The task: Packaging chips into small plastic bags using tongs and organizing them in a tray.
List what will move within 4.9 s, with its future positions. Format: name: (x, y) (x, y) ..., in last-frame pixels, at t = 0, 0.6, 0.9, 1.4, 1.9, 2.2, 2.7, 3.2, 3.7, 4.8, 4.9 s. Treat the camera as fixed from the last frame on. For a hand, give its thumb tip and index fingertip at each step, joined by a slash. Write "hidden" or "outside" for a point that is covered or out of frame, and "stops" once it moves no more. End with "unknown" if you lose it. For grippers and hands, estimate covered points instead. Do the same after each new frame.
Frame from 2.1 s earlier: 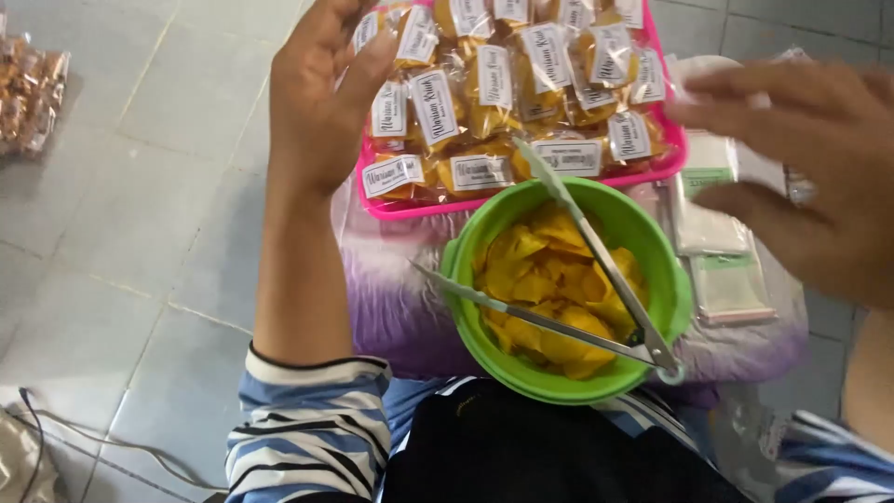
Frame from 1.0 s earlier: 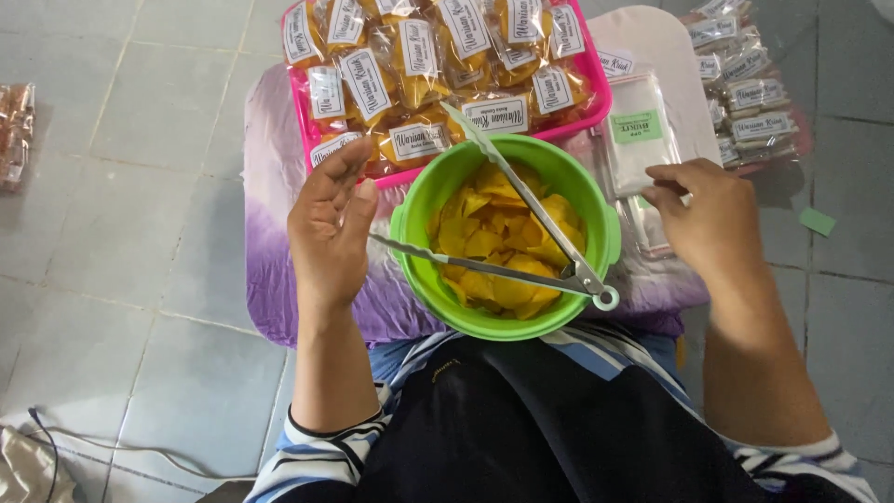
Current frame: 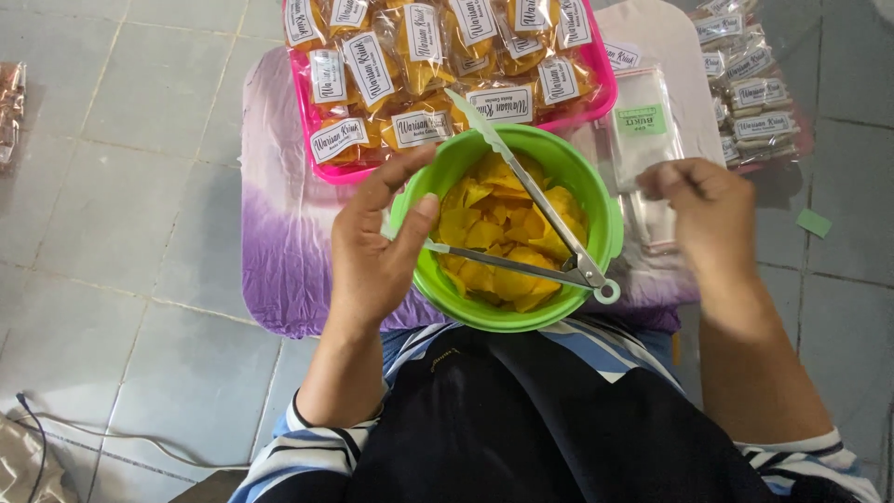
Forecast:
small clear plastic bag: (645, 210) (553, 174) (557, 204) (514, 199) (479, 189) (479, 186) (471, 187) (511, 235) (510, 219) (497, 213) (495, 214)
spare clear plastic bag: hidden hidden hidden (605, 196) (648, 155) (646, 203) hidden hidden hidden hidden hidden
left hand: (431, 199)/(425, 151) (522, 197)/(503, 161) (535, 215)/(541, 194) (504, 202)/(521, 163) (455, 183)/(469, 153) (454, 182)/(470, 147) (465, 182)/(472, 176) (517, 228)/(509, 237) (509, 207)/(506, 212) (510, 217)/(507, 207) (515, 223)/(512, 213)
right hand: (663, 175)/(646, 174) (640, 198)/(619, 192) (661, 186)/(600, 154) (623, 188)/(626, 185) (683, 172)/(686, 160) (620, 194)/(623, 190) (636, 192)/(625, 175) (634, 206)/(614, 148) (525, 252)/(530, 236) (601, 249)/(585, 203) (635, 229)/(606, 188)

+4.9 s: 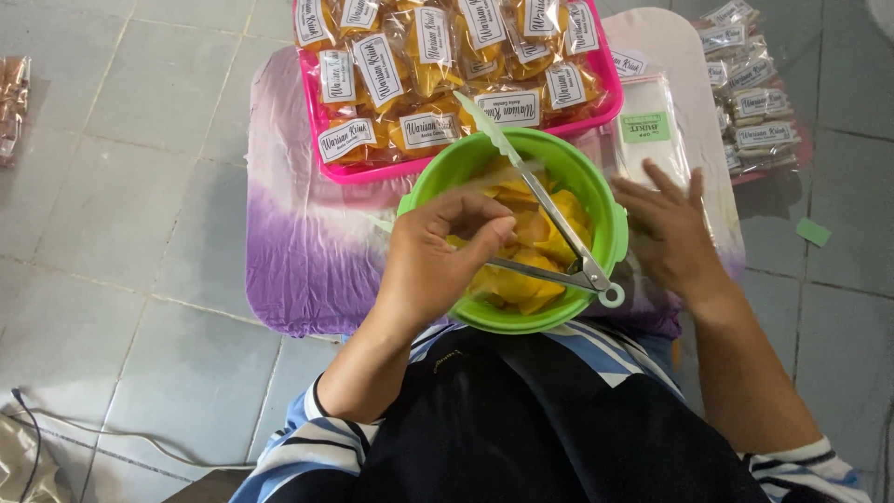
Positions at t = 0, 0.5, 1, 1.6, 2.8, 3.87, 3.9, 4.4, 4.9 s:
small clear plastic bag: (496, 212) (519, 251) (519, 259) (502, 310) (520, 266) (531, 178) (526, 178) (455, 235) (438, 223)
left hand: (516, 222)/(513, 212) (541, 248)/(538, 256) (527, 238)/(517, 252) (527, 268)/(517, 271) (516, 271)/(523, 243) (411, 233)/(387, 131) (413, 243)/(385, 124) (422, 210)/(455, 150) (412, 198)/(438, 140)
right hand: (633, 232)/(605, 191) (544, 231)/(545, 211) (541, 221)/(541, 211) (544, 260)/(542, 260) (571, 247)/(541, 239) (576, 243)/(581, 179) (571, 245)/(581, 176) (500, 289)/(472, 254) (512, 249)/(506, 246)

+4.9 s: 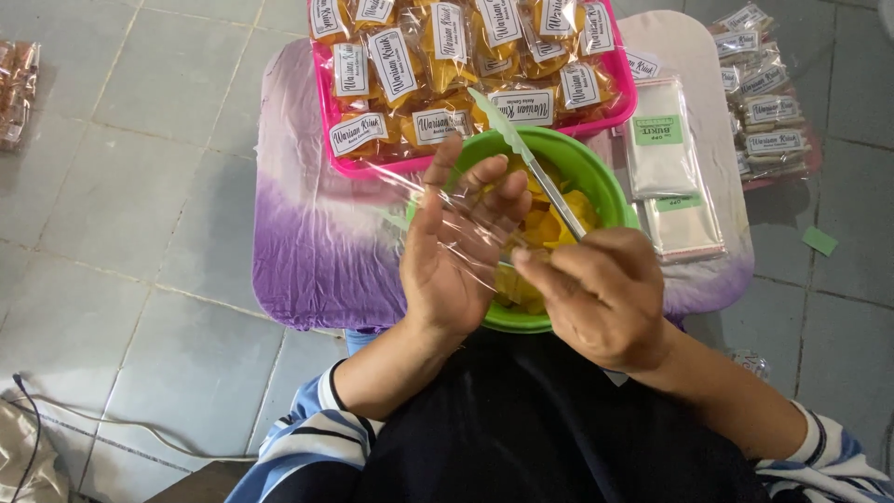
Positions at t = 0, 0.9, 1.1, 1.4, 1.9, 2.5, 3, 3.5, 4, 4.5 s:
small clear plastic bag: (454, 226) (498, 213) (475, 234) (507, 231) (507, 233) (515, 290) (536, 307) (536, 324) (537, 329) (531, 326)
left hand: (429, 200)/(456, 142) (490, 219)/(535, 169) (436, 202)/(473, 147) (484, 208)/(535, 171) (459, 201)/(514, 166) (519, 331)/(542, 212) (541, 336)/(550, 250) (521, 323)/(542, 270) (552, 374)/(565, 269) (551, 358)/(558, 268)
right hand: (528, 254)/(523, 252) (547, 255)/(528, 246) (519, 279)/(504, 254) (524, 271)/(493, 244) (508, 283)/(488, 257) (534, 329)/(509, 282) (538, 345)/(520, 314) (552, 381)/(528, 331) (590, 343)/(575, 338) (592, 350)/(578, 341)

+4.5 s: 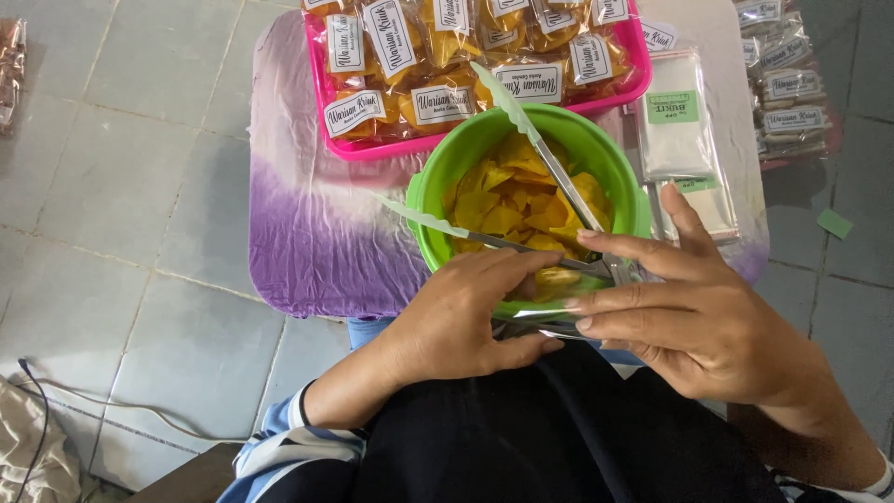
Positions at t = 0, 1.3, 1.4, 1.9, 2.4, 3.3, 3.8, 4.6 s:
metal tongs with mint-green tips: (542, 215) (657, 177) (651, 182) (649, 168) (649, 200) (723, 211) (740, 214) (700, 208)
small clear plastic bag: (534, 314) (412, 223) (418, 222) (428, 221) (425, 219) (451, 217) (466, 226) (469, 229)
yellow chip: hidden hidden hidden hidden hidden (567, 177) (569, 194) (542, 209)
left hand: (555, 347)/(563, 253) (425, 266)/(388, 192) (430, 265)/(397, 192) (437, 266)/(410, 194) (427, 257)/(397, 188) (459, 249)/(429, 188) (473, 232)/(450, 191) (471, 229)/(466, 201)
right hand: (598, 340)/(583, 331) (724, 198)/(691, 144) (711, 185)/(684, 156) (706, 185)/(661, 161) (691, 195)/(679, 181) (786, 237)/(777, 194) (813, 233)/(800, 187) (768, 217)/(747, 183)

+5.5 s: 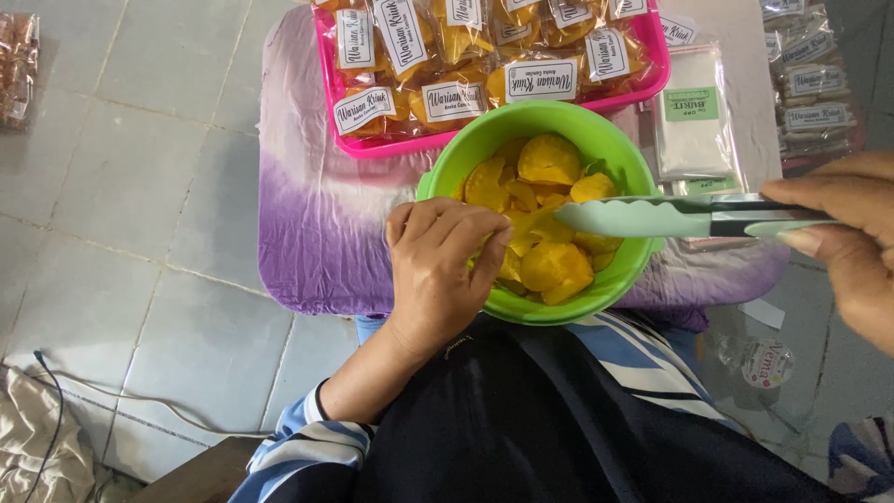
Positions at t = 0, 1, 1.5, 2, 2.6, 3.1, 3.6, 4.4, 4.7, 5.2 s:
metal tongs with mint-green tips: (719, 218) (652, 246) (638, 247) (622, 248) (617, 243) (618, 243) (625, 256) (617, 249) (657, 209) (639, 223)
small clear plastic bag: (500, 231) (449, 213) (467, 209) (461, 213) (456, 209) (454, 206) (458, 202) (458, 201) (496, 165) (473, 197)
yellow chip: (542, 224) (496, 209) (469, 211) (449, 214) (442, 202) (439, 197) (447, 201) (455, 203) (467, 155) (436, 185)
left hand: (502, 226)/(502, 230) (448, 223)/(371, 155) (478, 205)/(428, 144) (504, 217)/(469, 158) (464, 200)/(468, 155) (432, 206)/(502, 153) (447, 201)/(498, 156) (515, 219)/(553, 187) (430, 213)/(414, 153) (414, 170)/(419, 122)
right hand: (810, 221)/(771, 188) (682, 265)/(667, 231) (676, 272)/(663, 231) (656, 268)/(642, 235) (648, 264)/(639, 228) (645, 264)/(630, 230) (652, 272)/(630, 240) (640, 269)/(624, 235) (690, 225)/(700, 201) (704, 231)/(673, 225)

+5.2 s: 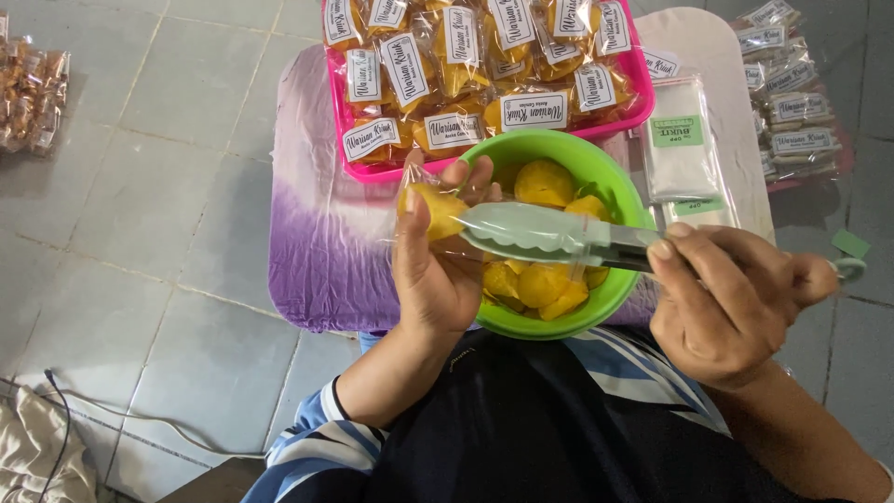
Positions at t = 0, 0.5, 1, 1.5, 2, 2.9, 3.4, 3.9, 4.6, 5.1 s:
metal tongs with mint-green tips: (622, 247) (666, 234) (619, 254) (606, 255) (589, 252) (630, 255) (702, 274) (694, 324) (720, 329) (709, 333)
small clear plastic bag: (468, 224) (420, 202) (439, 209) (440, 207) (442, 209) (440, 209) (451, 211) (460, 230) (483, 240) (492, 248)
yellow chip: (433, 212) (379, 197) (398, 200) (398, 199) (397, 200) (396, 199) (413, 192) (425, 203) (446, 207) (460, 217)
yellow chip: hidden hidden hidden hidden hidden (581, 226) (581, 234) (556, 298) (586, 315) (578, 322)
left hand: (413, 199)/(418, 156) (351, 184)/(364, 157) (375, 189)/(384, 155) (378, 186)/(380, 153) (379, 187)/(379, 152) (376, 186)/(380, 156) (389, 181)/(406, 138) (409, 198)/(418, 138) (438, 201)/(474, 139) (460, 220)/(501, 151)
right hand: (680, 254)/(652, 249) (731, 279)/(724, 233) (649, 245)/(622, 242) (627, 254)/(591, 237) (605, 239)/(569, 234) (666, 261)/(632, 242) (739, 295)/(728, 253) (725, 338)/(693, 309) (747, 335)/(715, 307) (735, 344)/(704, 314)

